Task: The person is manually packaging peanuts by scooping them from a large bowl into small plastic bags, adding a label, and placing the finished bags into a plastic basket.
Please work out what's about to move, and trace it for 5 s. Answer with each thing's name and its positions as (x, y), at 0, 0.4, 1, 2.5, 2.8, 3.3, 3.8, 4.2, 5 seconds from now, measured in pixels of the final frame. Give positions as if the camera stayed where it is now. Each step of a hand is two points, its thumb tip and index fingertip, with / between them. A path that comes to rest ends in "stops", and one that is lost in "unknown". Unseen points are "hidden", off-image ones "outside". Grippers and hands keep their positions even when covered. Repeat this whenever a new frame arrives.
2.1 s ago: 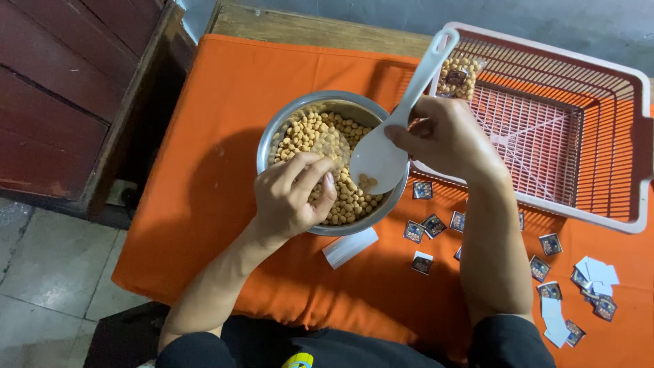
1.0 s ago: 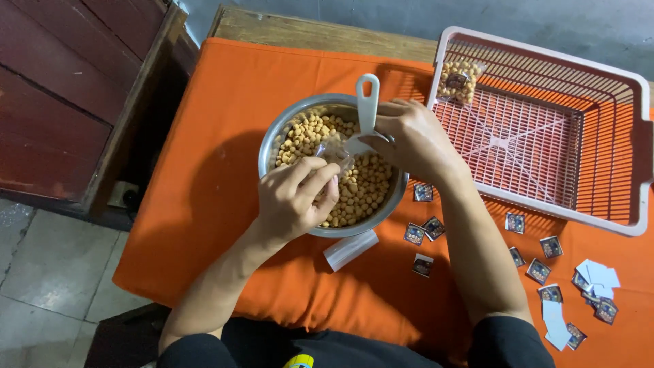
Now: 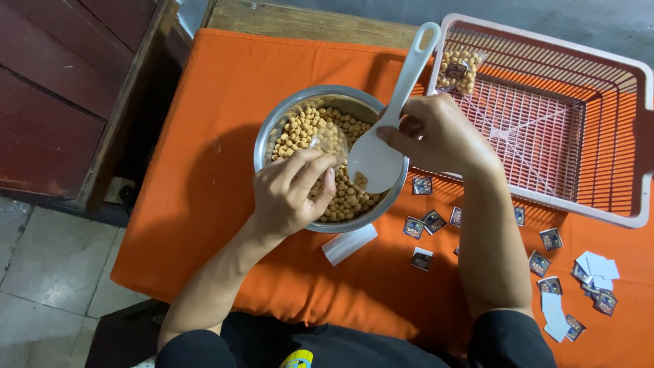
white plastic rice spoon: (391, 114) (413, 94) (386, 82) (377, 123) (397, 105) (396, 97) (368, 101) (382, 109) (387, 113)
right hand: (380, 130)/(383, 123) (396, 108)/(394, 89) (369, 95)/(379, 91) (372, 139)/(389, 142) (388, 121)/(390, 115) (362, 99)/(368, 85) (356, 109)/(358, 102) (379, 128)/(388, 127) (381, 130)/(391, 130)

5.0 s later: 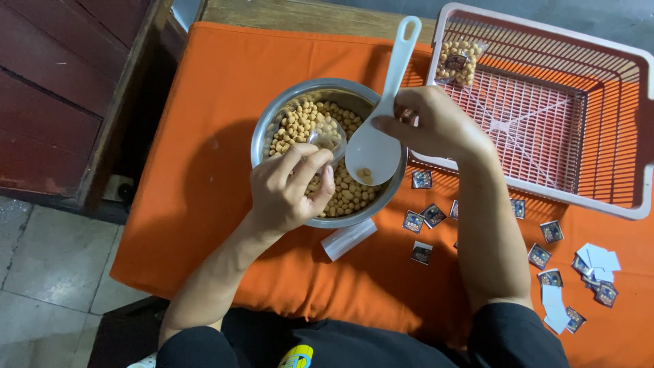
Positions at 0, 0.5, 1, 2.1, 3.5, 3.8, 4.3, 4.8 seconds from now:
white plastic rice spoon: (385, 106) (409, 77) (398, 71) (387, 106) (377, 100) (389, 95) (419, 76) (410, 82)
right hand: (379, 124)/(390, 124) (389, 89)/(388, 82) (379, 83)/(392, 86) (375, 123)/(380, 122) (372, 117)/(390, 121) (385, 108)/(396, 111) (399, 86)/(414, 101) (391, 92)/(393, 106)

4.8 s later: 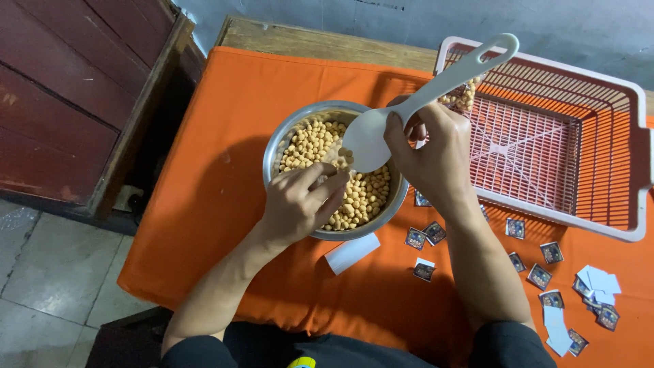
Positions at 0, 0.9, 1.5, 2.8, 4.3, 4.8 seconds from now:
white plastic rice spoon: (414, 104) (367, 121) (394, 108) (406, 111) (410, 101) (383, 108)
right hand: (396, 113)/(399, 125) (358, 133)/(374, 133) (386, 119)/(401, 122) (379, 120)/(380, 110) (385, 111)/(388, 107) (380, 127)/(393, 131)

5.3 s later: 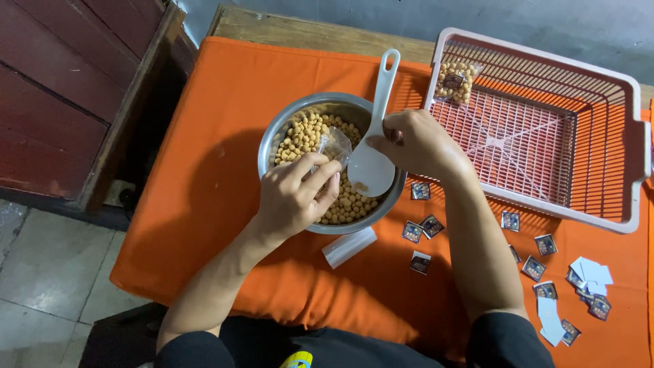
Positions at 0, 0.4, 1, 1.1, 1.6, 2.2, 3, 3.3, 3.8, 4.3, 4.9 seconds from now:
white plastic rice spoon: (376, 125) (391, 116) (405, 103) (420, 94) (373, 107) (393, 118) (396, 83) (373, 107) (372, 128) (412, 89) (375, 103)
right hand: (374, 144)/(391, 148) (387, 131)/(397, 135) (372, 106)/(373, 92) (387, 92)/(395, 79) (366, 122)/(391, 129) (383, 132)/(403, 140) (375, 93)/(389, 95) (368, 128)/(390, 130) (367, 145)/(386, 150) (388, 99)/(398, 111) (370, 123)/(388, 125)

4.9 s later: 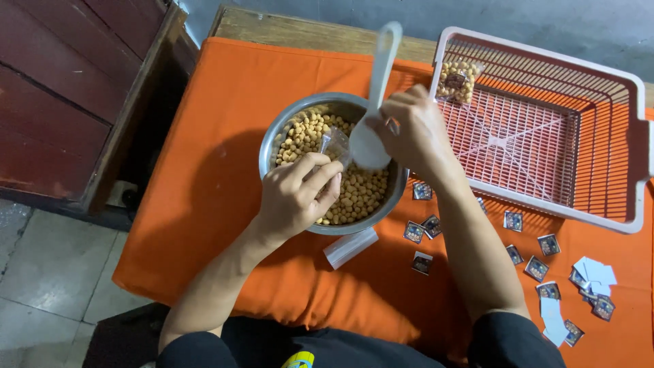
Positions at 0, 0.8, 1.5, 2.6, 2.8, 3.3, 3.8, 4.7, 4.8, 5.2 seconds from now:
white plastic rice spoon: (375, 103) (397, 106) (411, 99) (404, 99) (414, 91) (401, 101) (367, 130) (399, 92) (398, 99) (358, 109)
right hand: (370, 123)/(388, 125) (394, 123)/(412, 127) (378, 103)/(380, 96) (400, 115)/(411, 118) (402, 102)/(416, 106) (362, 109)/(371, 108) (371, 145)/(393, 146) (377, 102)/(381, 101) (365, 105)/(371, 96) (358, 122)/(374, 121)

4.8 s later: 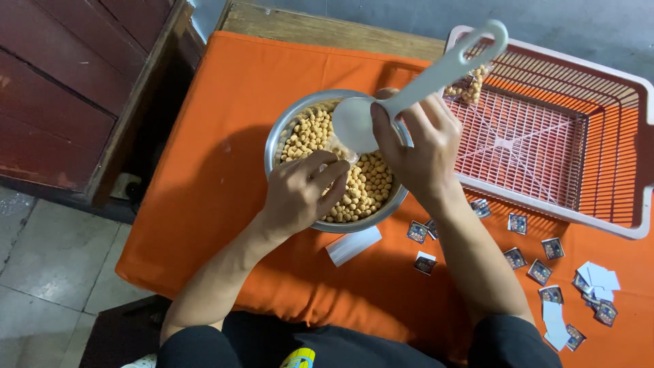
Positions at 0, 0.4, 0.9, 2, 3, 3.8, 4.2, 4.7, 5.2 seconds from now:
white plastic rice spoon: (409, 96) (366, 105) (382, 116) (399, 80) (412, 95) (362, 124) (389, 115) (412, 95) (414, 100)
left hand: (346, 171)/(346, 167) (345, 173)/(347, 166) (346, 170)/(347, 166) (347, 171)/(347, 166) (343, 167)/(343, 163) (335, 162)/(345, 163) (335, 164)/(347, 154) (350, 183)/(354, 178) (351, 186)/(362, 181)
right hand: (375, 102)/(382, 93) (367, 119)/(383, 118) (378, 131)/(397, 136) (384, 94)/(401, 104) (390, 110)/(407, 121) (368, 140)/(376, 136) (386, 128)/(403, 134) (402, 107)/(415, 118) (404, 116)/(414, 134)

